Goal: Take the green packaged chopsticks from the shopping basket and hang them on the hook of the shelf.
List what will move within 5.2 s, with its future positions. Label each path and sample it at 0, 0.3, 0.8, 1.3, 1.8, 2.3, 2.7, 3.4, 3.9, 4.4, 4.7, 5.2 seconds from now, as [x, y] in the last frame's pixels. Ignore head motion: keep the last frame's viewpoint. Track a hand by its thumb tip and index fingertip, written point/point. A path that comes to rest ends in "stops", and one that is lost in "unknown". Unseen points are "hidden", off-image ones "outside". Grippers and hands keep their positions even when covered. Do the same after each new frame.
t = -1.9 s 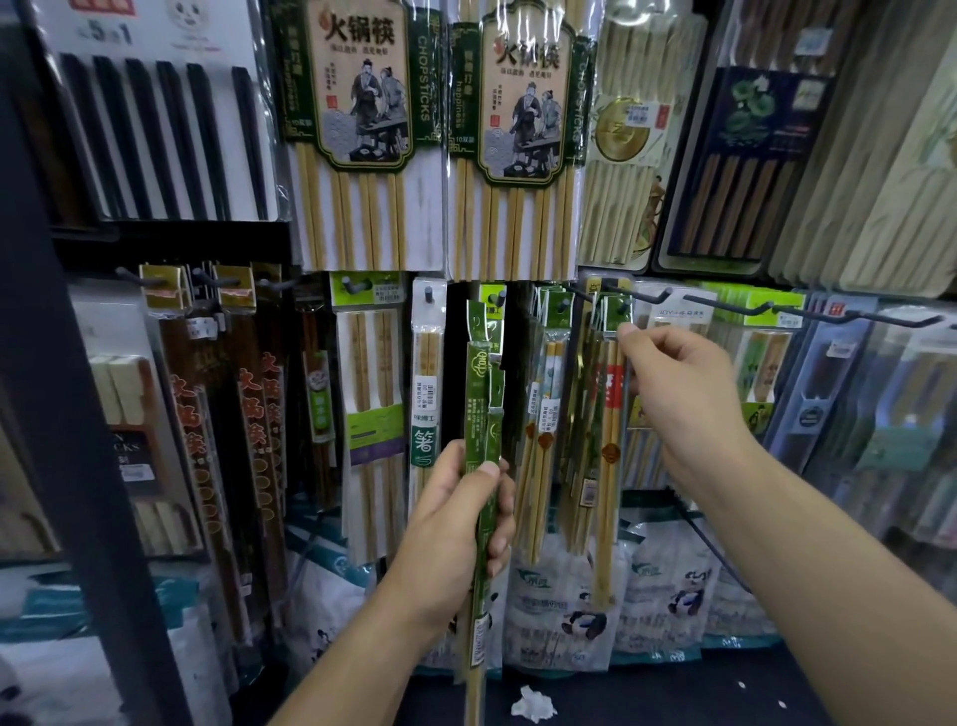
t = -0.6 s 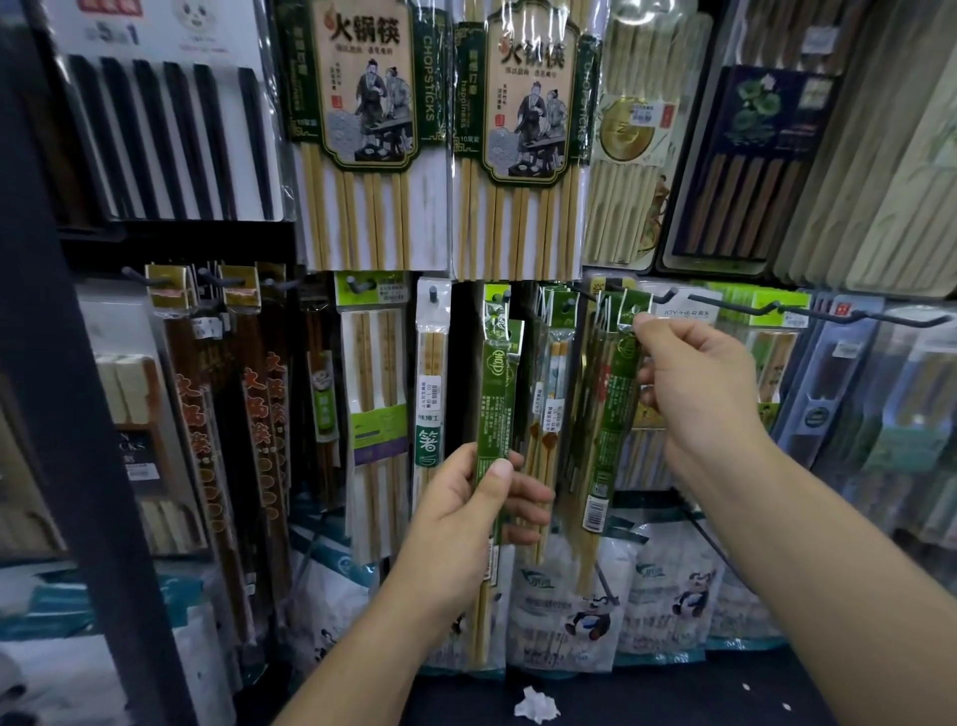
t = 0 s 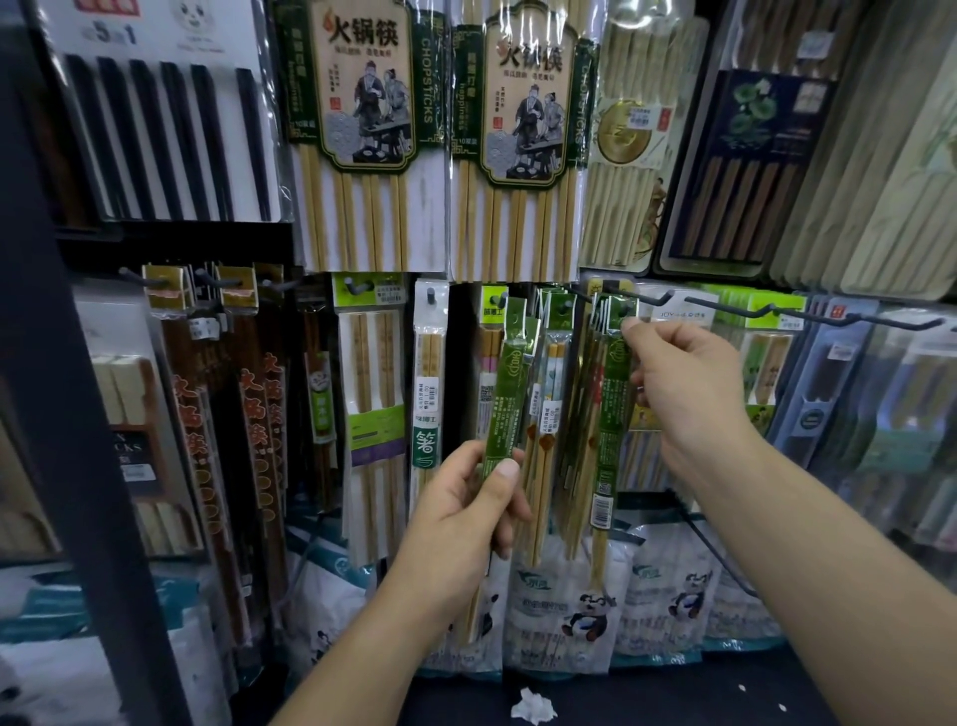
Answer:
green chopstick pack: [498, 457] [494, 458] [530, 464] [603, 467] [607, 472] [609, 434] hidden hidden hidden hidden hidden hidden
green chopstick pack: hidden hidden [497, 449] [495, 463] [496, 464] [513, 478] [588, 465] [612, 451] [608, 407] [598, 419] [586, 406] [587, 404]
left hand: [514, 465]/[530, 459] [486, 452]/[526, 466] [516, 457]/[534, 468] [499, 467]/[521, 470] [503, 466]/[524, 472] [515, 485]/[542, 465] [593, 467]/[596, 434] [617, 450]/[610, 404] [639, 408]/[603, 381] [616, 354]/[577, 333] [597, 345]/[565, 335] [600, 371]/[558, 369]
right hand: [627, 318]/[629, 342] [622, 328]/[622, 354] [563, 360]/[569, 379] [621, 334]/[623, 357] [629, 324]/[632, 364] [626, 351]/[628, 379] [618, 356]/[611, 376] [641, 317]/[637, 357] [640, 369]/[637, 384] [602, 425]/[610, 370] [583, 425]/[591, 368] [587, 441]/[596, 389]

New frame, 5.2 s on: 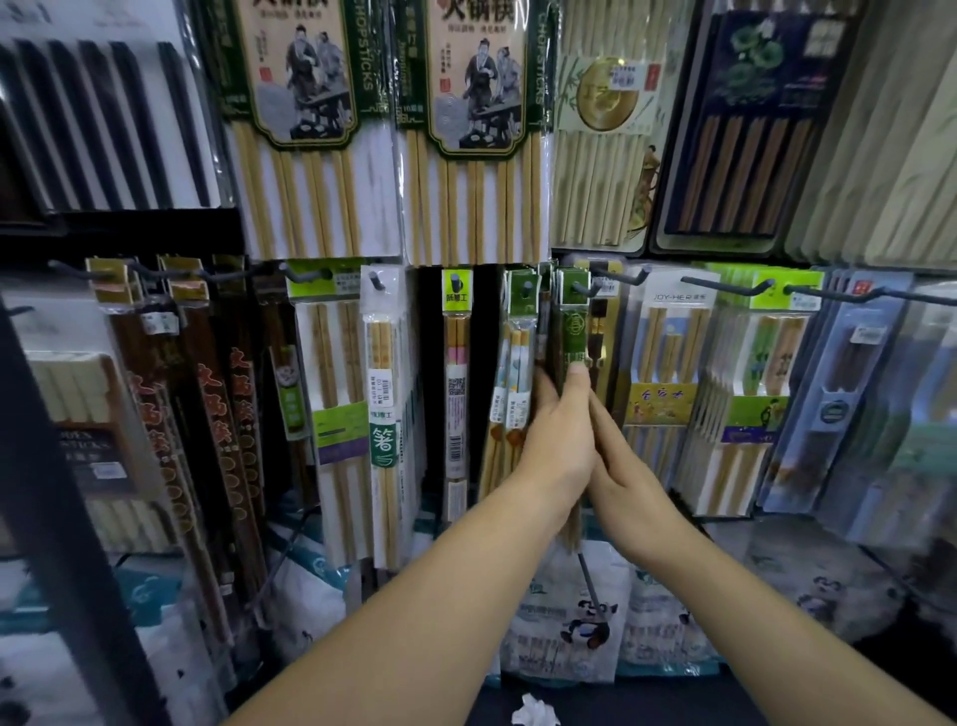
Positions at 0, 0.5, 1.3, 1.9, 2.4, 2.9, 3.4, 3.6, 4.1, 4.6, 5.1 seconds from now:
left hand: [577, 360]/[540, 359] [477, 707]/outside outside outside outside outside outside outside outside outside outside
right hand: [566, 437]/[579, 380] [541, 713]/[536, 724] outside outside outside outside outside outside outside outside outside

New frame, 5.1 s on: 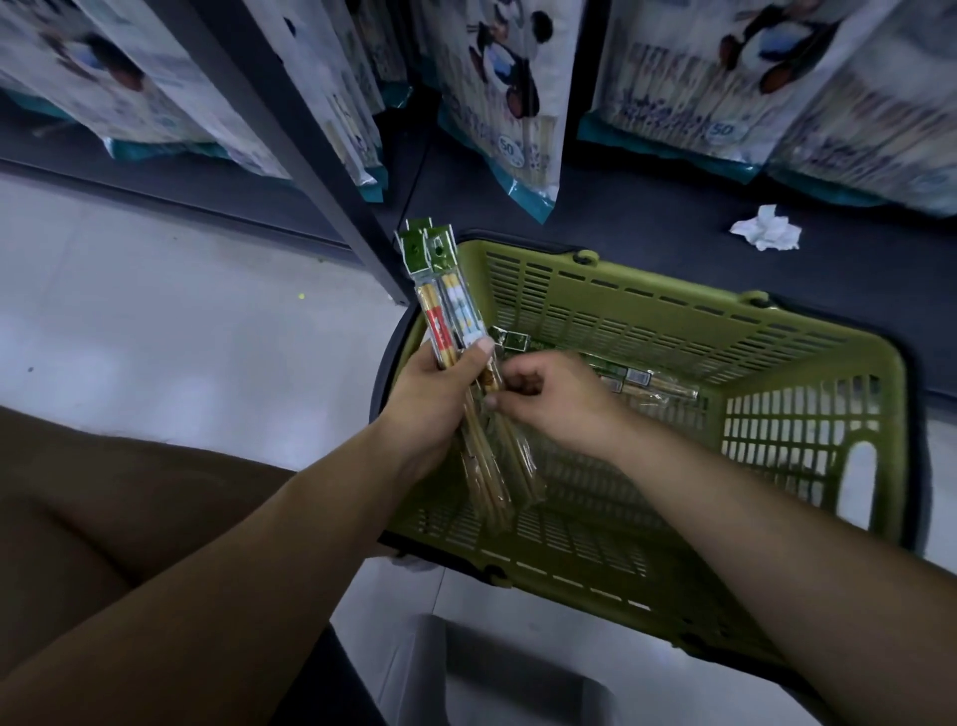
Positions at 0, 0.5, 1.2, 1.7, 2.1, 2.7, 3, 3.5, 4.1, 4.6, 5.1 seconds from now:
green-topped chopstick pack with blue pattern: [486, 367] [470, 369] [468, 366] [550, 283] hidden hidden hidden hidden hidden hidden hidden
green-topped chopstick pack with red label: [453, 382] [444, 376] [447, 374] [529, 328] hidden hidden hidden hidden hidden hidden hidden
left hand: [489, 343]/[490, 338] [472, 333]/[476, 329] [475, 335]/[477, 332] [599, 240]/[582, 240] unknown
right hand: [483, 401]/[500, 407] [582, 394]/[584, 358] [585, 394]/[584, 381] [591, 351]/[624, 373] unknown

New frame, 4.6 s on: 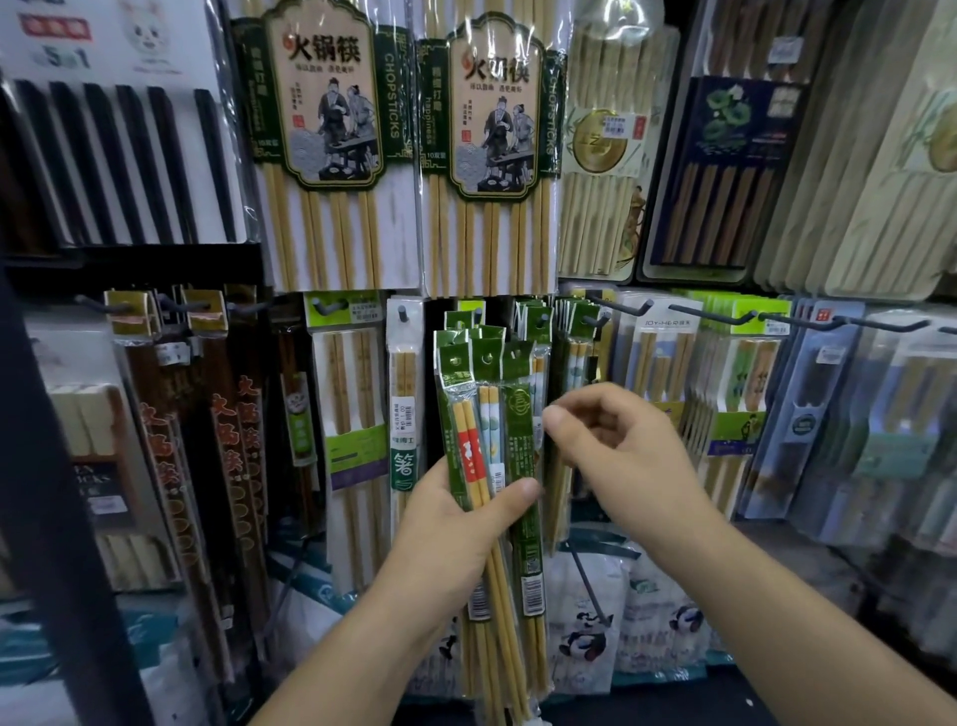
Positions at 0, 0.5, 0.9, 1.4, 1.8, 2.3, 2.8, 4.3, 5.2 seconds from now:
green chopstick pack: [525, 524] [587, 482] [604, 491] [625, 506] [593, 494] [608, 488] [606, 470] [563, 444] [563, 444]
green-topped chopstick pack with blue pattern: hidden [512, 527] [514, 533] [514, 533] [511, 532] [511, 534] [509, 533] [521, 534] [599, 470]
left hand: [538, 483]/[521, 454] [510, 463]/[515, 481] [513, 469]/[509, 475] [516, 474]/[509, 473] [513, 472]/[504, 470] [512, 474]/[508, 477] [511, 475]/[503, 470] [539, 490]/[525, 461] [515, 479]/[509, 480]
right hand: [546, 413]/[548, 415] [600, 361]/[593, 393] [605, 362]/[606, 409] [603, 345]/[596, 385] [608, 357]/[597, 336] [622, 322]/[607, 360] [616, 316]/[615, 368] [519, 413]/[515, 420] [614, 320]/[612, 363]

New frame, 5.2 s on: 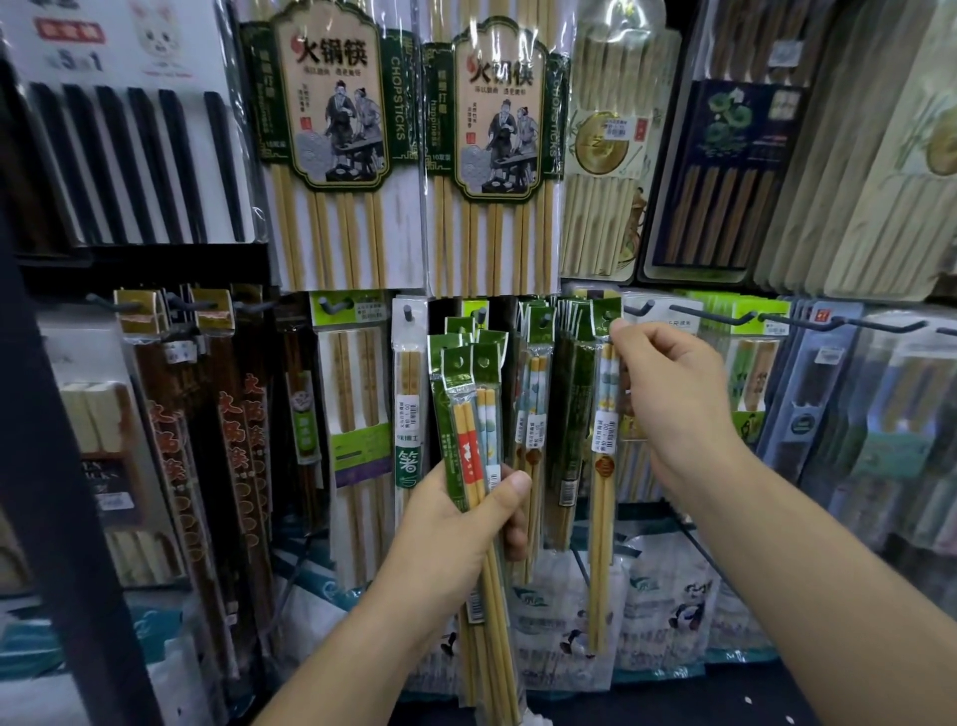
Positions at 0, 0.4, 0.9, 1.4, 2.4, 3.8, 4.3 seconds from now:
green-topped chopstick pack with blue pattern: [603, 467] [599, 466] [576, 449] [576, 449] [576, 449] hidden hidden
green-topped chopstick pack with blue pattern: hidden hidden [516, 470] [530, 498] [614, 469] hidden hidden
green-topped chopstick pack with blue pattern: [492, 479] [493, 478] [500, 485] [511, 486] [491, 482] [589, 469] [591, 462]
left hand: [519, 476]/[512, 478] [518, 475]/[504, 470] [536, 486]/[523, 471] [541, 487]/[540, 471] [527, 472]/[501, 478] [490, 456]/[506, 479] [496, 458]/[507, 473]
right hand: [617, 320]/[615, 363] [611, 330]/[607, 373] [545, 379]/[538, 387] [541, 383]/[532, 402] [612, 327]/[612, 372] [616, 324]/[609, 363] [609, 331]/[608, 372]

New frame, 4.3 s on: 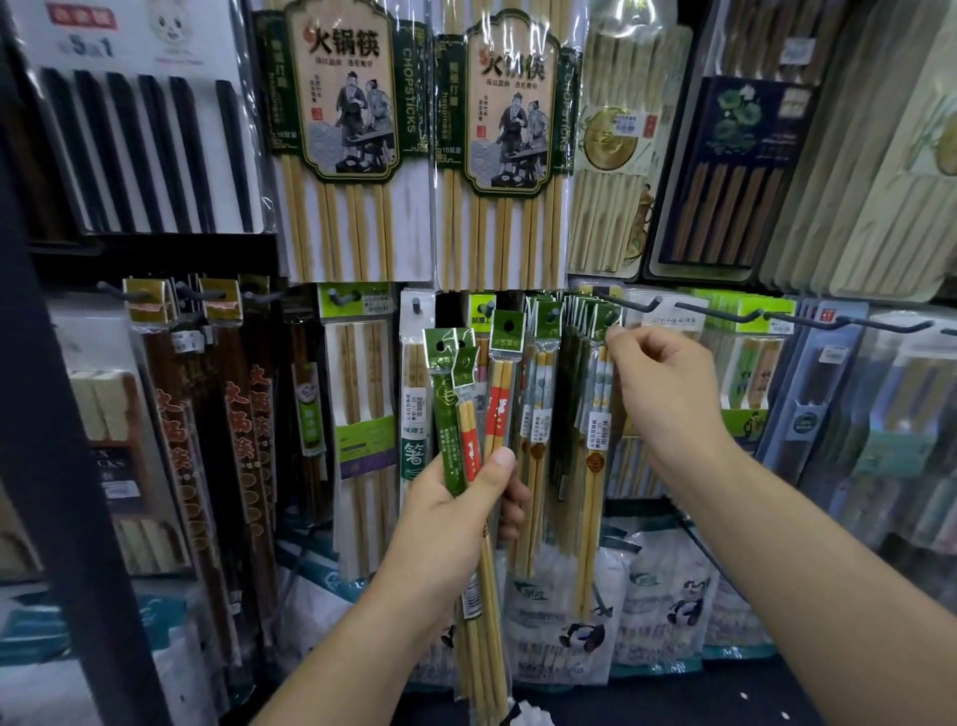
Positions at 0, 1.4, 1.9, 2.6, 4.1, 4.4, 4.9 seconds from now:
green-topped chopstick pack with red label: [493, 464] [609, 463] [593, 433] hidden hidden hidden hidden
green-topped chopstick pack with red label: [478, 516] [488, 525] [490, 524] [594, 460] hidden hidden hidden
green chopstick pack: [458, 501] [468, 502] [472, 501] [482, 501] [531, 506] [598, 482] [596, 473]
green-topped chopstick pack with blue pattern: hidden hidden hidden [468, 493] [503, 499] [493, 496] [500, 492]
left hand: [502, 452]/[512, 467] [517, 468]/[524, 479] [499, 451]/[511, 470] [494, 453]/[522, 458] [525, 462]/[545, 460] [502, 460]/[529, 453] [510, 463]/[537, 455]
right hand: [615, 327]/[614, 368] [622, 324]/[620, 373] [619, 337]/[625, 377] [616, 318]/[603, 351] [579, 357]/[566, 386] [623, 322]/[608, 358] [624, 315]/[623, 355]

